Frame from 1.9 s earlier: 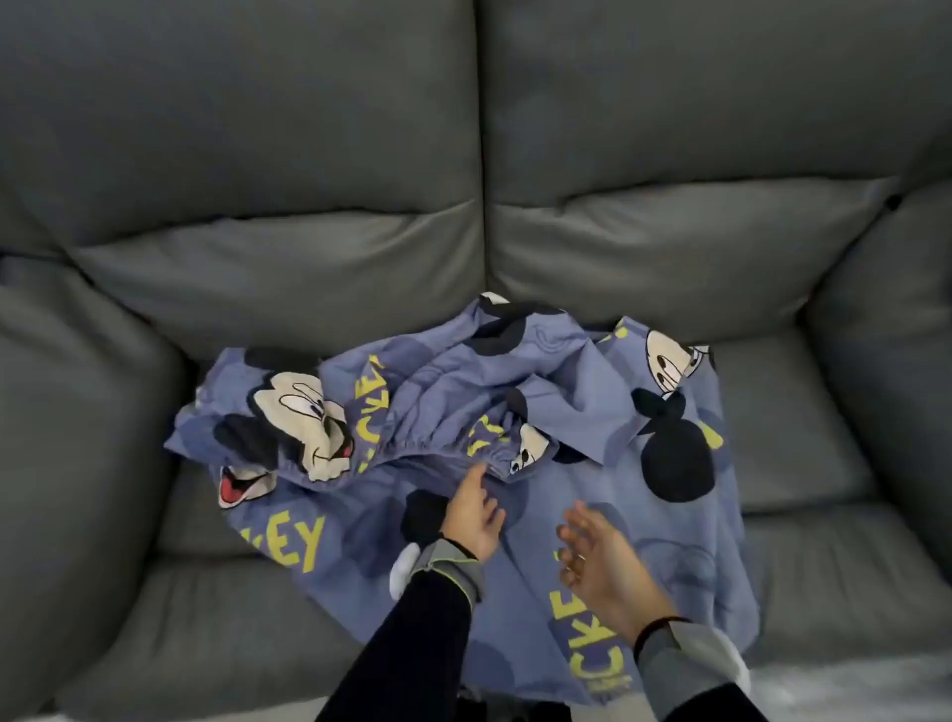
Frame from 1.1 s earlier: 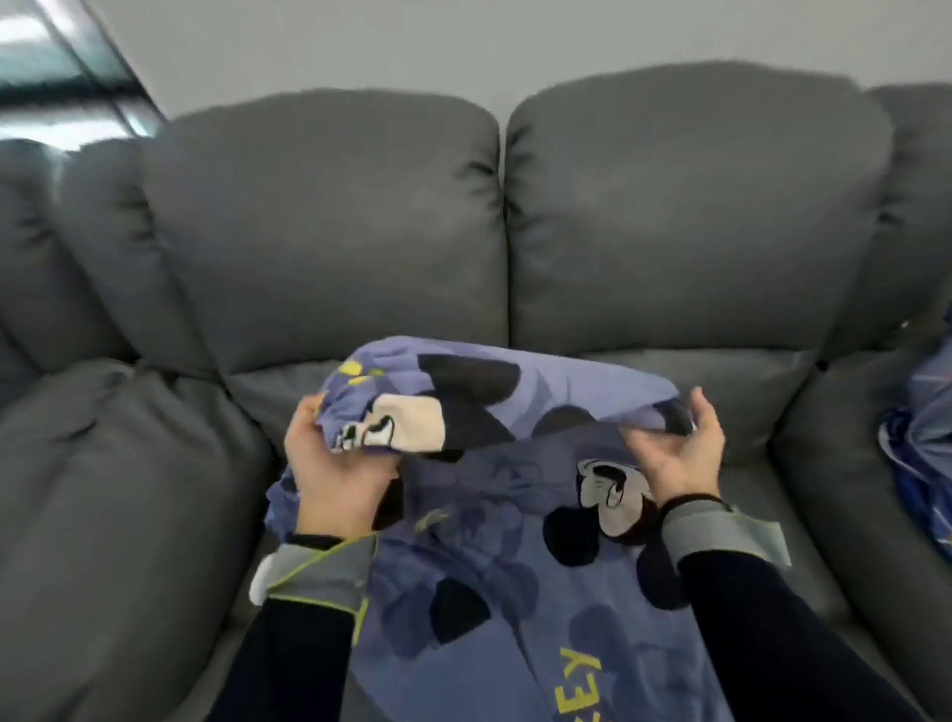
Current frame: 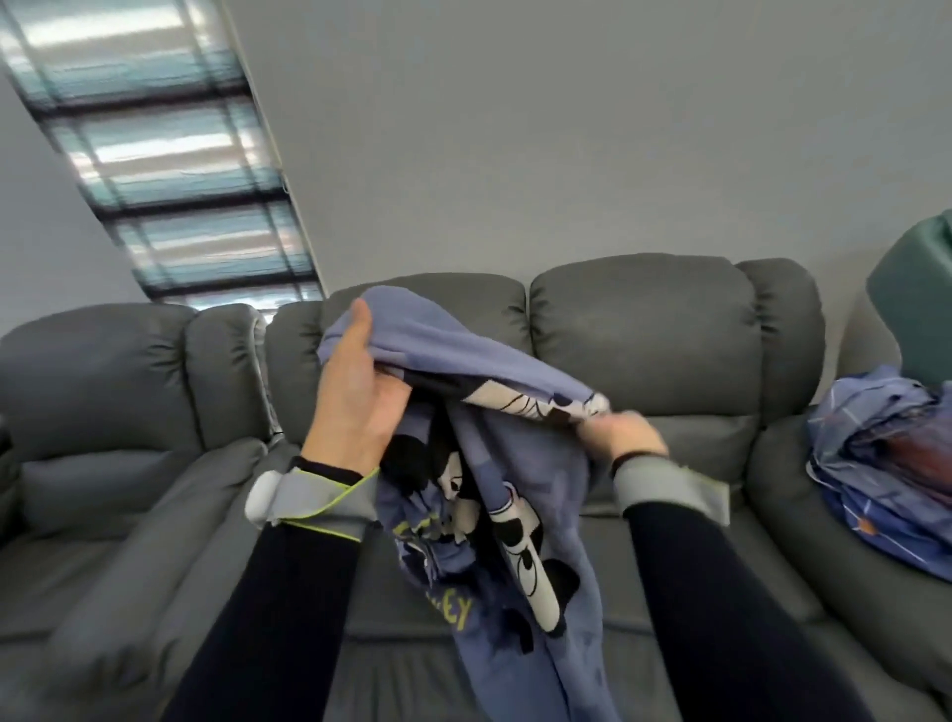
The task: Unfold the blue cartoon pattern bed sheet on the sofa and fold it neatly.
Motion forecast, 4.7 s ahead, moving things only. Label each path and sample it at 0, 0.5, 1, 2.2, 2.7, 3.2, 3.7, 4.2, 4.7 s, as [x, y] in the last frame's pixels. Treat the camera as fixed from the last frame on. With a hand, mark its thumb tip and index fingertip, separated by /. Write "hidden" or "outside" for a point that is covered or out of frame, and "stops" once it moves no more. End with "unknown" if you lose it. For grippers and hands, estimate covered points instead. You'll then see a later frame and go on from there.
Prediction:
blue Mickey Mouse bed sheet: [498, 484] [465, 606] [406, 720] outside [564, 624] [530, 492] [536, 562] [555, 541] [594, 551]
left hand: [365, 301]/[405, 306] [325, 365]/[383, 365] [299, 419]/[316, 411] outside unknown
right hand: [587, 399]/[596, 409] [562, 267]/[524, 276] [540, 532]/[535, 521] outside unknown

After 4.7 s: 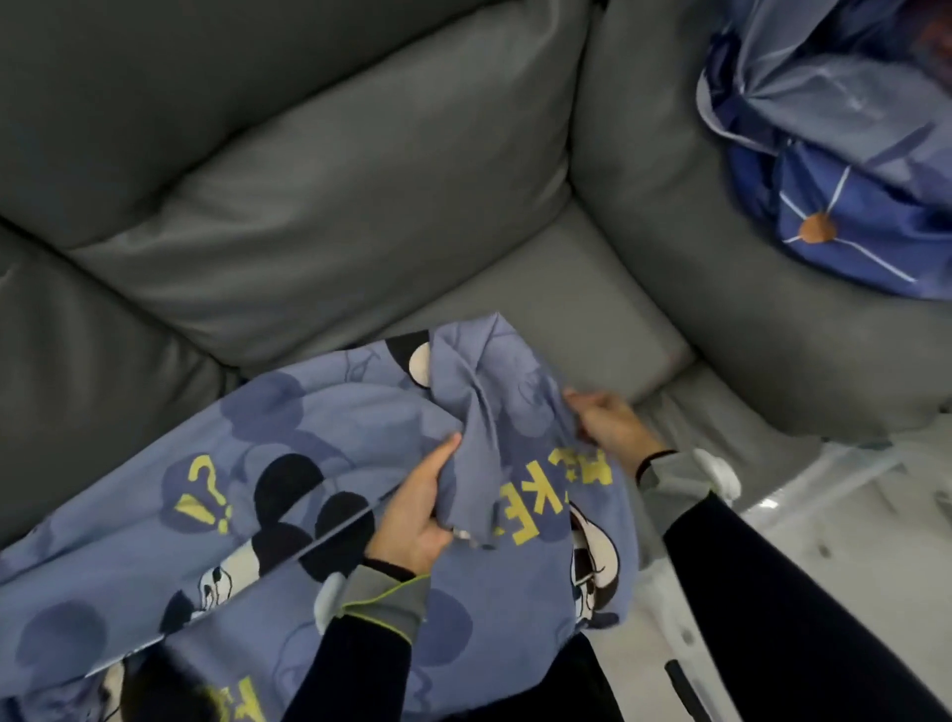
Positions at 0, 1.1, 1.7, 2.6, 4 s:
blue Mickey Mouse bed sheet: [327, 521] [363, 495] [412, 438] [489, 442] [379, 523]
left hand: [469, 435]/[493, 435] [550, 410]/[526, 408] [571, 288]/[572, 298] [552, 205]/[547, 203] [249, 577]/[289, 581]
right hand: [557, 394]/[563, 418] [550, 374]/[549, 388] [608, 334]/[618, 326] [640, 388]/[634, 405] [425, 535]/[422, 531]

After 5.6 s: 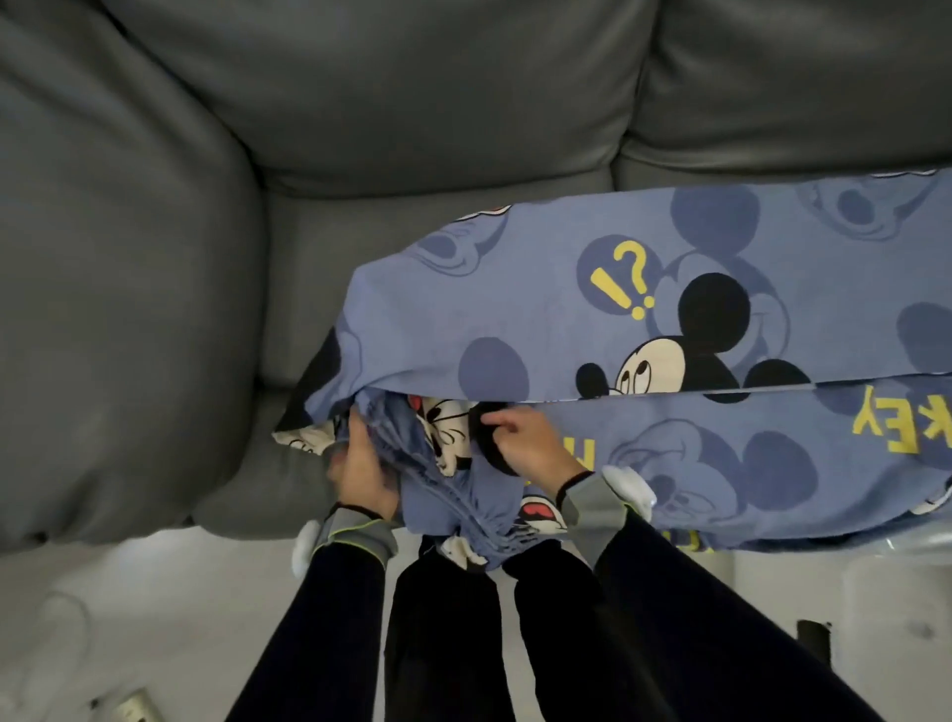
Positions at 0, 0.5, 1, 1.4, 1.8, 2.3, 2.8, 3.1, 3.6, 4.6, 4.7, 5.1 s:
blue Mickey Mouse bed sheet: [654, 365] [577, 366] [598, 367] [598, 353] [582, 349] [599, 369] [655, 373] [653, 367] [658, 362] [688, 311] [694, 307] [692, 336]
left hand: [363, 398]/[392, 413] [243, 278]/[235, 270] [275, 351]/[272, 329] [352, 396]/[307, 388] [266, 377]/[258, 351] [361, 340]/[323, 295] [574, 361]/[536, 318] [541, 328]/[535, 327] [531, 303]/[550, 272] [551, 163]/[530, 159] [575, 175]/[557, 157] [788, 359]/[783, 338]
right hand: [501, 427]/[486, 422] [314, 423]/[336, 446] [414, 381]/[391, 374] [461, 318]/[450, 310] [420, 331]/[437, 322] [452, 379]/[453, 351] [548, 364]/[567, 377] [555, 355]/[535, 370] [643, 314]/[628, 338] [897, 146]/[921, 134] [906, 146]/[927, 118] [881, 358]/[867, 330]

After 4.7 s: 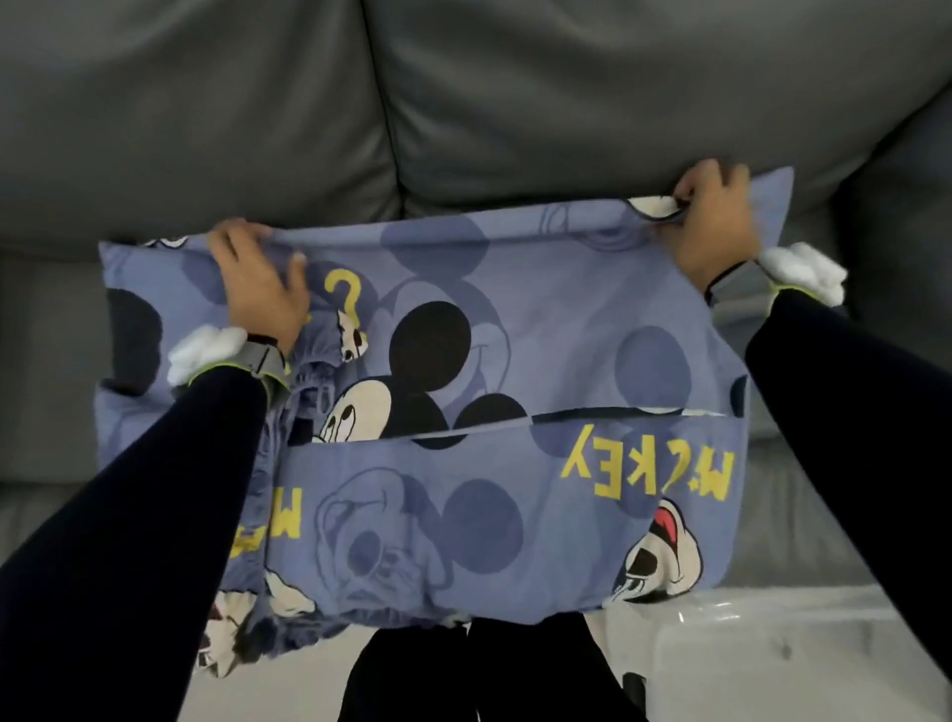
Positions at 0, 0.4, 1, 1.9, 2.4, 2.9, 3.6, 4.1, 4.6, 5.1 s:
blue Mickey Mouse bed sheet: [439, 402] [439, 432] [447, 440] [449, 500] [424, 514] [413, 535] [403, 547] [401, 552] [408, 503] [418, 477]
left hand: [293, 258]/[272, 236] [530, 461]/[538, 432] [585, 536]/[576, 450] [596, 626]/[579, 572] [513, 710]/[502, 690] outside/[455, 685] outside/[318, 691] [300, 700]/[284, 637] [339, 544]/[322, 530] [341, 532]/[325, 514]
right hand: [662, 223]/[685, 190] [632, 456]/[628, 421] [641, 602]/[690, 590] [625, 690]/[623, 689] [589, 681]/[628, 630] outside outside [560, 610]/[560, 599] [553, 596]/[560, 563] [471, 596]/[455, 564]

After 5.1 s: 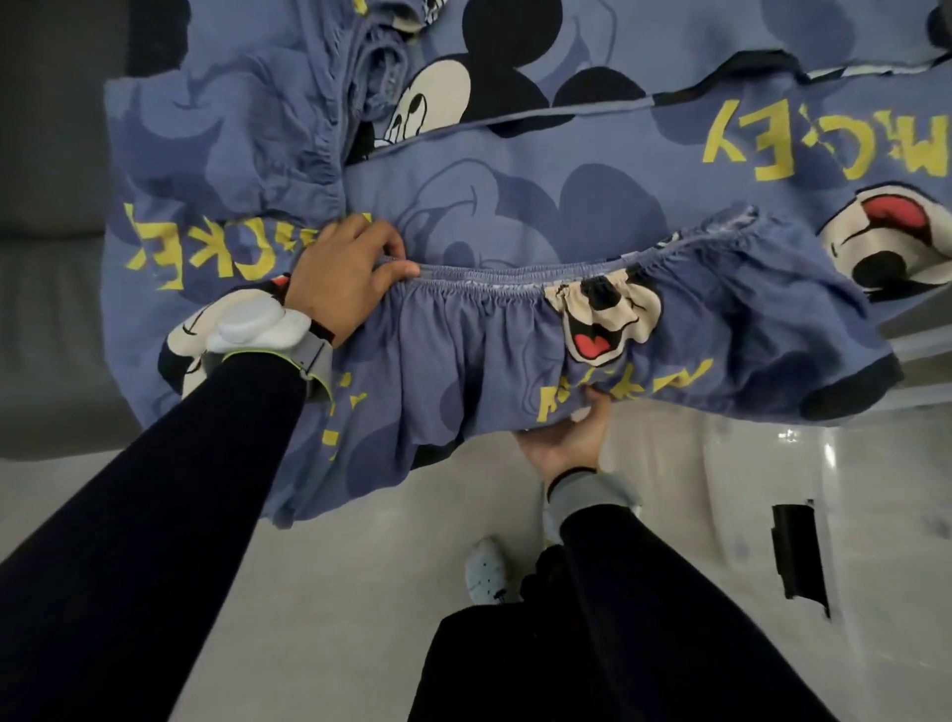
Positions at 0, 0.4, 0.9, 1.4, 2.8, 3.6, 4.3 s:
blue Mickey Mouse bed sheet: [506, 193] [525, 184] [546, 87] outside [500, 39] outside outside
left hand: [414, 264]/[391, 253] [444, 304]/[449, 288] [195, 446]/[283, 382] outside outside outside outside
right hand: [579, 378]/[549, 362] [615, 476]/[574, 460] outside/[808, 280] outside outside outside outside

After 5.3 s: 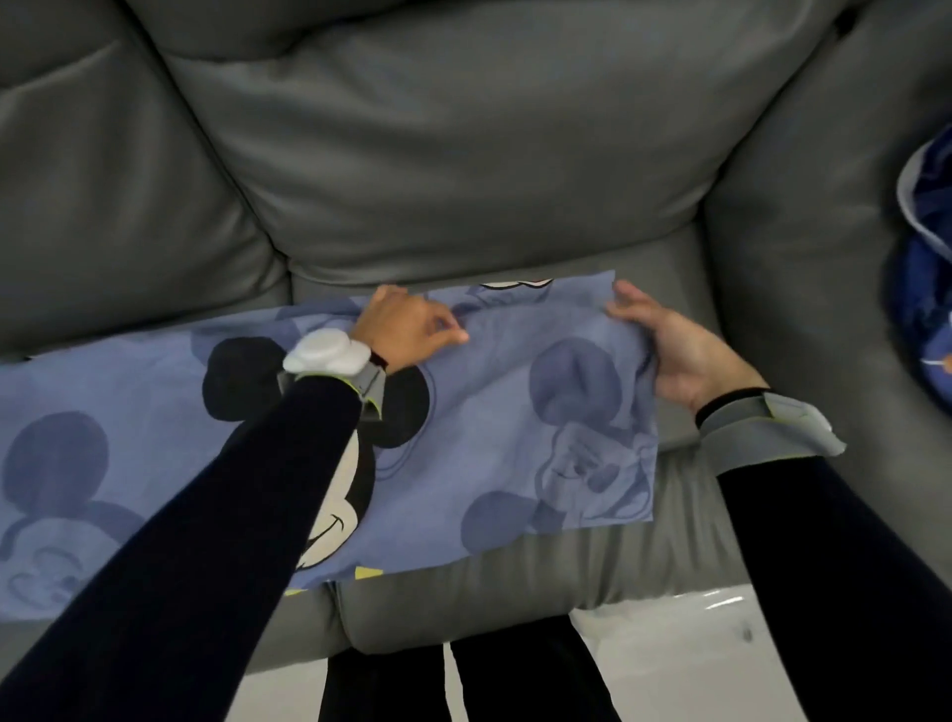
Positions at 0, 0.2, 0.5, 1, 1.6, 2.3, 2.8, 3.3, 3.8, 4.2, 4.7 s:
blue Mickey Mouse bed sheet: [335, 454] [335, 435] [372, 431] [383, 421] [363, 426] [301, 433] [301, 443] [251, 452] [213, 453] [289, 439] [233, 454]
left hand: [469, 329]/[453, 316] [435, 281]/[427, 280] [506, 298]/[476, 309] [526, 281]/[505, 286] [490, 283]/[486, 288] [341, 316]/[314, 310] [124, 392]/[124, 355] outside/[6, 404] outside unknown
right hand: [607, 306]/[606, 282] [637, 302]/[654, 284] [613, 355]/[606, 363] [610, 454]/[608, 461] [592, 267]/[579, 278] [461, 359]/[456, 323] [431, 337]/[451, 316] [273, 385]/[278, 345] [271, 387]/[295, 348] [266, 390]/[299, 349] [276, 385]/[301, 348]

